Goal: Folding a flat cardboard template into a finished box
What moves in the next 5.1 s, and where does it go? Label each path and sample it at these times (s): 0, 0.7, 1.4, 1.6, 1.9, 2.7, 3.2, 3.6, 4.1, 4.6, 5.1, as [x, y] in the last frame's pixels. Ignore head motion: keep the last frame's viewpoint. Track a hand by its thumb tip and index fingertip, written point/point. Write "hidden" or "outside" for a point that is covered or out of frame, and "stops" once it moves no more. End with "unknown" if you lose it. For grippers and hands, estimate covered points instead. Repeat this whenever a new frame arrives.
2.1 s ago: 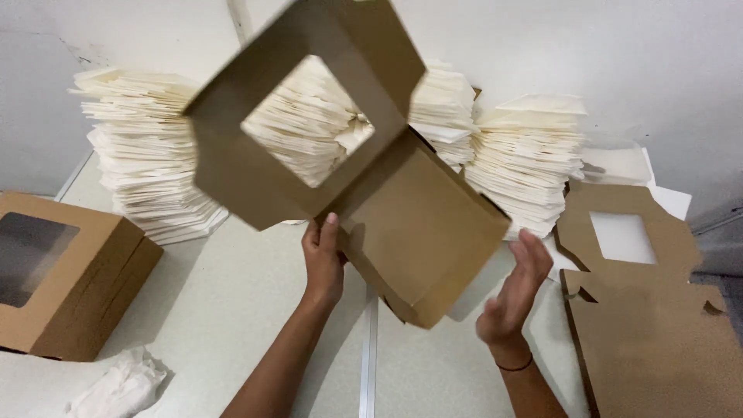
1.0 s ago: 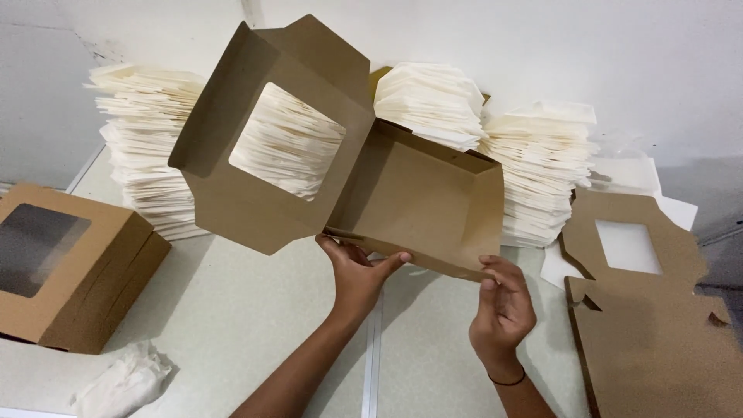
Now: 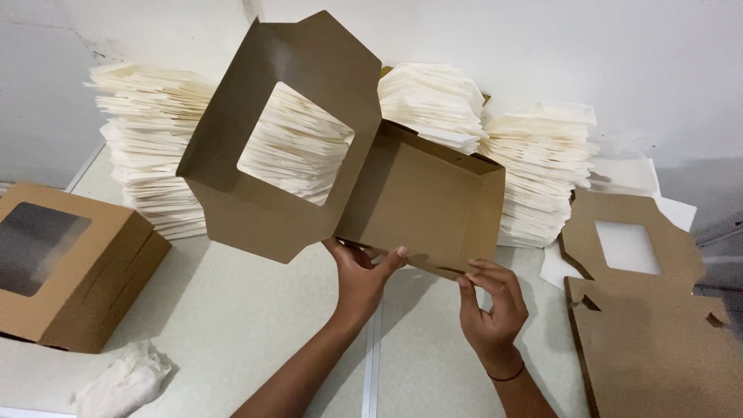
brown cardboard box with window lid: [375, 188] [380, 186] [379, 191] [376, 190] [389, 193] [395, 191] [415, 210] [422, 216] [417, 212] [418, 204] [414, 206]
left hand: [402, 247]/[344, 210] [414, 256]/[360, 217] [413, 260]/[366, 226] [407, 263]/[366, 236] [421, 269]/[375, 247] [428, 273]/[381, 235] [434, 286]/[400, 263] [432, 288]/[408, 265] [434, 285]/[418, 266] [433, 281]/[414, 252] [435, 288]/[400, 266]
right hand: [463, 278]/[470, 279] [460, 277]/[465, 279] [459, 274]/[462, 276] [444, 277]/[450, 282] [441, 284]/[451, 293] [438, 286]/[448, 277] [443, 293]/[439, 295] [439, 295]/[441, 291] [444, 288]/[448, 290] [456, 286]/[453, 289] [454, 293]/[440, 288]

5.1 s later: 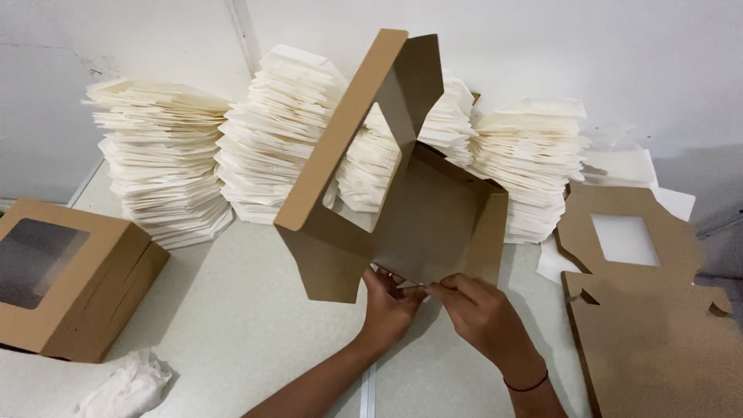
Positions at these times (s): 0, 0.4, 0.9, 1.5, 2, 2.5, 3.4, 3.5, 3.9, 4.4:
brown cardboard box with window lid: [404, 207] [398, 202] [403, 205] [397, 214] [363, 199] [360, 197] [372, 195] [371, 192] [372, 189] [380, 199]
left hand: [428, 287]/[393, 267] [424, 282]/[389, 252] [406, 275]/[382, 263] [416, 268]/[380, 248] [388, 249]/[355, 232] [385, 249]/[340, 225] [394, 259]/[357, 236] [393, 262]/[356, 232] [392, 261]/[350, 224] [338, 235]/[313, 202]
right hand: [446, 291]/[432, 286] [439, 294]/[424, 288] [447, 292]/[433, 282] [440, 290]/[439, 273] [449, 301]/[451, 294] [453, 277]/[454, 275] [439, 293]/[447, 256] [449, 284]/[479, 240] [442, 286]/[478, 226] [551, 263]/[529, 215]

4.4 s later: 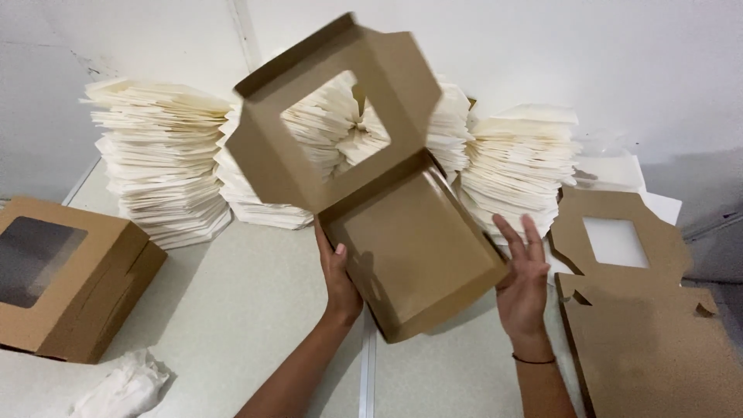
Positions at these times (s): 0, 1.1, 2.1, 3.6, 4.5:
brown cardboard box with window lid: [381, 200] [427, 237] [416, 228] [402, 233] [412, 271]
left hand: [340, 235]/[314, 202] [374, 234]/[373, 210] [365, 231]/[359, 209] [355, 229]/[350, 211] [352, 221]/[368, 209]
right hand: [547, 263]/[525, 217] [487, 243]/[486, 221] [466, 250]/[474, 246] [456, 250]/[452, 238] [496, 251]/[485, 264]

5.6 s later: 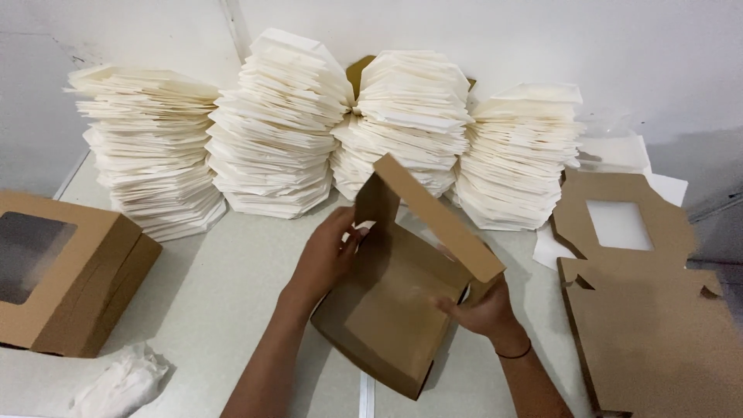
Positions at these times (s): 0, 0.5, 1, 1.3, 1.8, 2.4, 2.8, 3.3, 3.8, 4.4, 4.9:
brown cardboard box with window lid: [404, 273] [444, 244] [396, 257] [384, 264] [384, 264] [380, 263] [380, 267] [383, 265] [377, 272] [413, 280] [411, 264]
left hand: [365, 230]/[371, 199] [383, 255]/[382, 239] [389, 332]/[390, 326] [387, 329]/[394, 313] [392, 328]/[391, 321] [397, 335]/[400, 309] [393, 291]/[396, 277] [338, 223]/[345, 215] [325, 212]/[329, 206] [359, 302]/[353, 275] [362, 269]/[360, 260]
right hand: [424, 299]/[455, 240] [477, 244]/[536, 229] [408, 326]/[439, 243] [406, 344]/[418, 249] [409, 355]/[418, 263] [397, 322]/[394, 288] [406, 315]/[387, 272] [406, 311]/[387, 267] [400, 315]/[388, 262] [456, 246]/[462, 230] [434, 268]/[449, 227]

